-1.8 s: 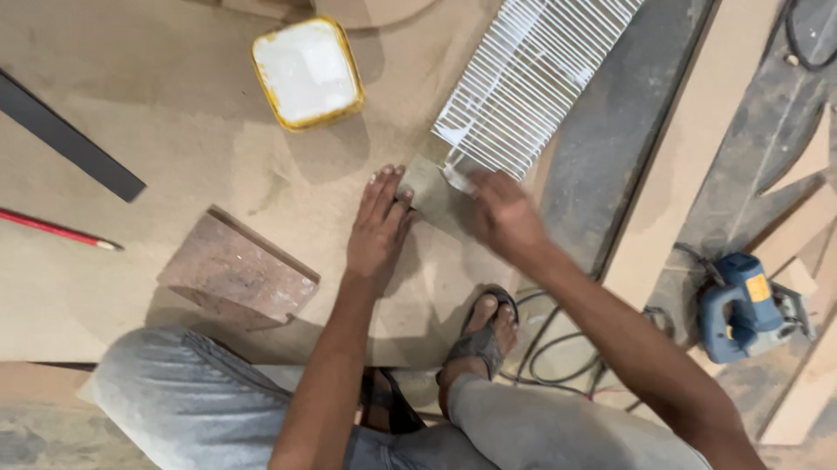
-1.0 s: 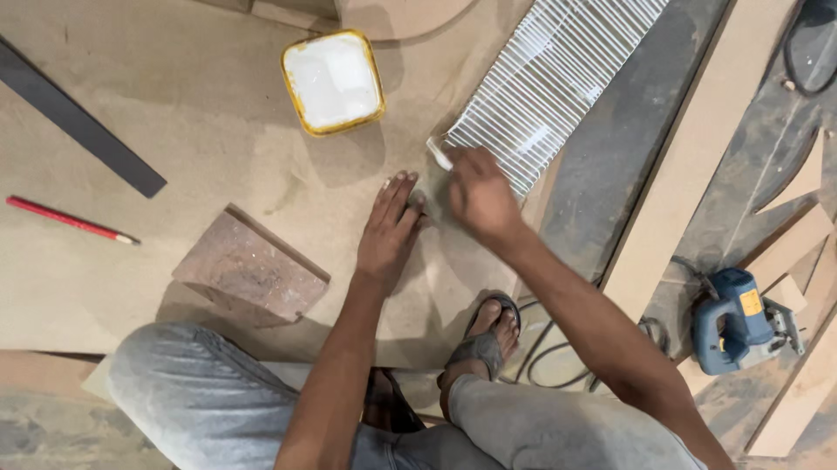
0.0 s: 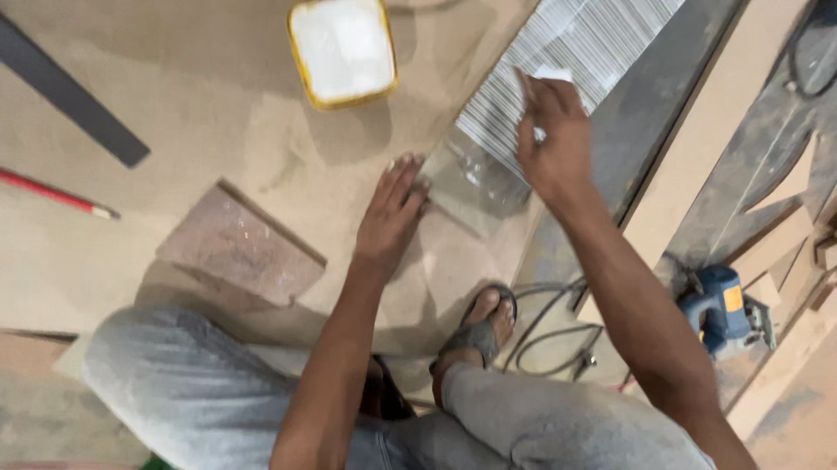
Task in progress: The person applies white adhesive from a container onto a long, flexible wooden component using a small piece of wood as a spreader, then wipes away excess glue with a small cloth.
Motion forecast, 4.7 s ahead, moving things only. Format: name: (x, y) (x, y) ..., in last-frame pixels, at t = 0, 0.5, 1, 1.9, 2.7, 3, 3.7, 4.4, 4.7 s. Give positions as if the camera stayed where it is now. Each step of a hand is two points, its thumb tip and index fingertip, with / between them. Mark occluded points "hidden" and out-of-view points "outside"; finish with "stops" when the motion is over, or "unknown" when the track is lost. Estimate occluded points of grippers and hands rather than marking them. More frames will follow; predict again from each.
small wooden glue spreader: (526, 89) (469, 145) (541, 72) (560, 50) (593, 56) (476, 145) (611, 59) (574, 100) (515, 122)
left hand: (425, 208)/(424, 185) (427, 202)/(424, 178) (426, 203)/(425, 180) (429, 199)/(428, 176) (423, 194)/(422, 171) (423, 192)/(422, 166) (421, 178)/(420, 149) (412, 186)/(416, 152) (417, 187)/(421, 150)
right hand: (535, 123)/(529, 90) (485, 170)/(475, 142) (531, 111)/(530, 81) (556, 87)/(556, 55) (593, 95)/(594, 64) (493, 168)/(490, 137) (596, 99)/(595, 74) (574, 142)/(569, 110) (522, 148)/(523, 126)

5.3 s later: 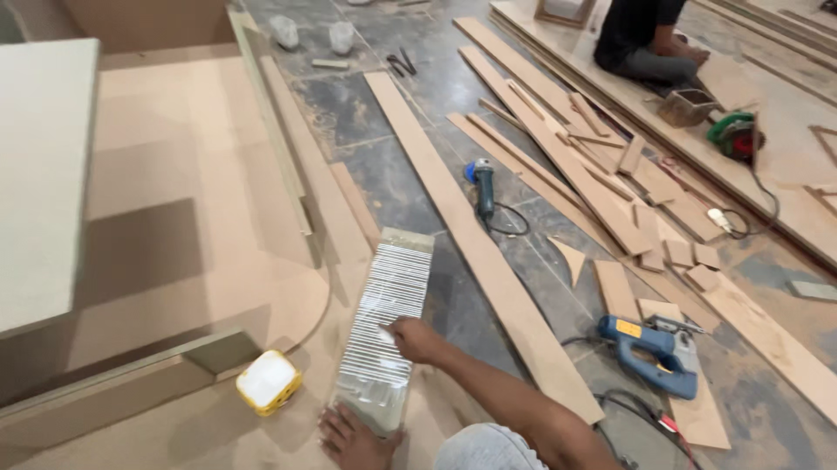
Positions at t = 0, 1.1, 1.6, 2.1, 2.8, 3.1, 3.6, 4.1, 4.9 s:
small wooden glue spreader: (388, 328) (399, 287) (406, 301) (395, 294) (406, 277) (416, 269) (408, 270) (411, 282) (426, 278)
left hand: (406, 428)/(336, 401) (400, 387)/(334, 374) (379, 381)/(341, 365) (361, 376)/(355, 364) (355, 397)/(322, 384) (355, 393)/(318, 383) (347, 376)/(319, 366) (349, 379)/(320, 368) (353, 373)/(327, 364)
right hand: (393, 331)/(394, 333) (394, 289)/(395, 290) (404, 298)/(407, 300) (406, 297)/(404, 299) (416, 281)/(410, 268) (422, 271)/(419, 257) (419, 282)/(409, 268) (433, 304)/(414, 290) (431, 288)/(423, 276)

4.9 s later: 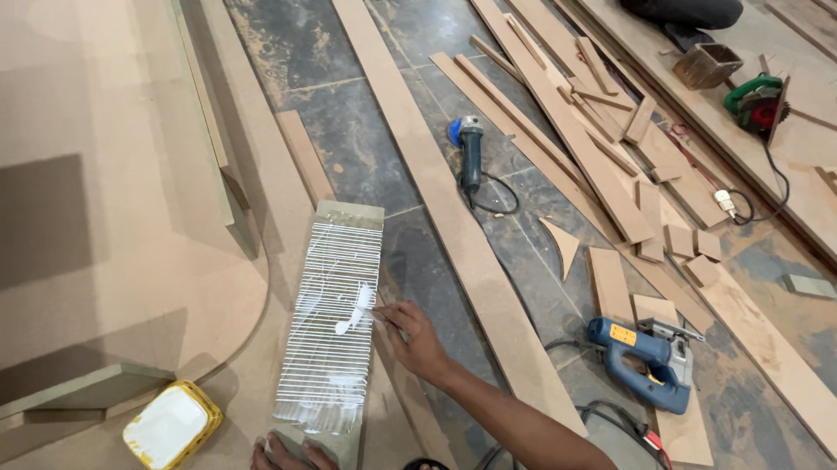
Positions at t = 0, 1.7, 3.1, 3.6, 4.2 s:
small wooden glue spreader: (381, 315) (410, 224) (382, 231) (317, 311) (285, 353)
left hand: (304, 439)/(269, 434) (272, 421)/(248, 415) (279, 397)/(264, 390) (318, 352)/(327, 345) (289, 390)/(298, 387)
right hand: (388, 326)/(378, 312) (436, 227)/(438, 211) (395, 244)/(429, 196) (332, 331)/(360, 268) (567, 240)/(523, 129)

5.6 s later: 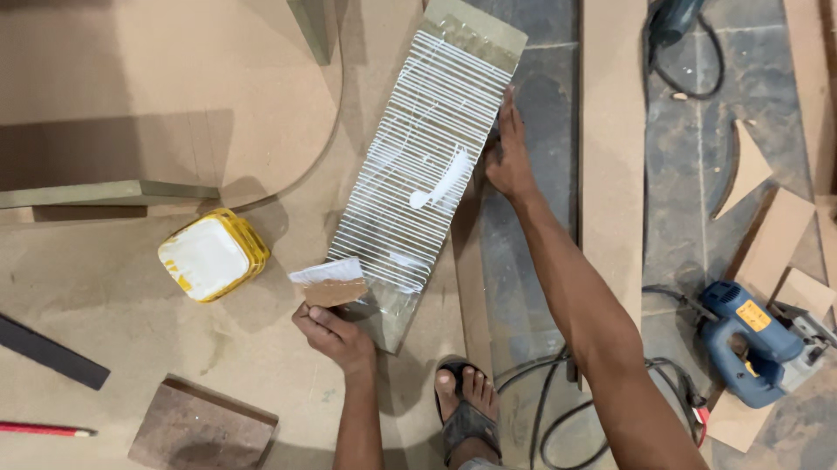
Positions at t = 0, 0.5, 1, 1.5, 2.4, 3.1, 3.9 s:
small wooden glue spreader: (330, 283) (346, 279) (351, 278) (349, 278) (340, 274) stops
left hand: (313, 307)/(317, 300) (326, 298)/(329, 294) (329, 298)/(332, 295) (328, 299)/(330, 296) (317, 299)/(323, 291) stops
right hand: (493, 146)/(509, 89) (472, 165)/(470, 105) (465, 187)/(463, 131) (451, 218)/(452, 166) (449, 267)/(432, 218) (443, 297)/(420, 259) (447, 273)/(412, 237)

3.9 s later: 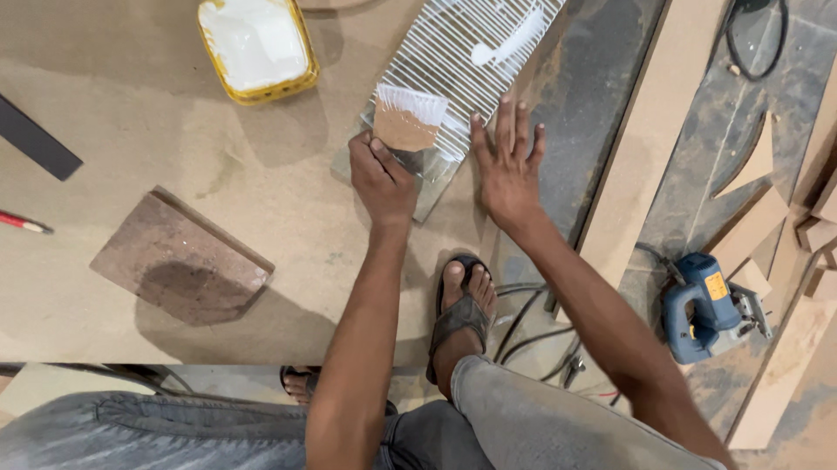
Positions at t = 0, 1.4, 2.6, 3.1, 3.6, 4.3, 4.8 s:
small wooden glue spreader: (408, 119) (403, 107) (384, 114) (375, 116) (373, 117) (414, 129) (427, 158)
left hand: (378, 138)/(378, 135) (370, 136)/(370, 131) (355, 138)/(360, 133) (350, 142)/(354, 136) (349, 140)/(352, 138) (375, 135)/(375, 128) (409, 126)/(418, 126)
right hand: (499, 169)/(479, 118) (478, 181)/(446, 151) (471, 170)/(447, 120) (466, 171)/(434, 122) (475, 175)/(444, 125) (519, 160)/(509, 99) (492, 178)/(497, 99)

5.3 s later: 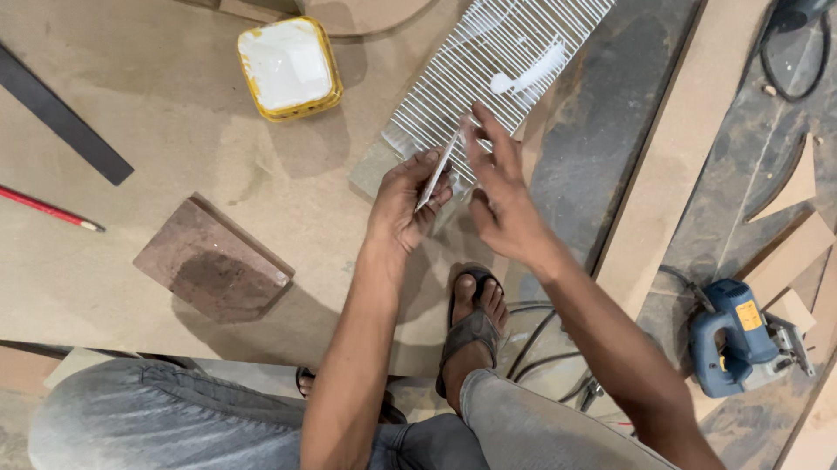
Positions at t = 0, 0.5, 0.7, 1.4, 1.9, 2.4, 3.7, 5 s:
small wooden glue spreader: (439, 167) (438, 161) (429, 156) (428, 160) (399, 171) (398, 159) (407, 173) (402, 171)
left hand: (434, 157)/(445, 153) (428, 149)/(437, 146) (415, 143)/(424, 140) (401, 127)/(409, 128) (375, 145)/(380, 140) stops
right hand: (484, 199)/(461, 122) (453, 227)/(448, 152) (457, 241)/(449, 183) (527, 186)/(516, 129) (552, 144)/(561, 82) (553, 110)/(596, 53) (558, 44)/outside (532, 72)/(567, 4)

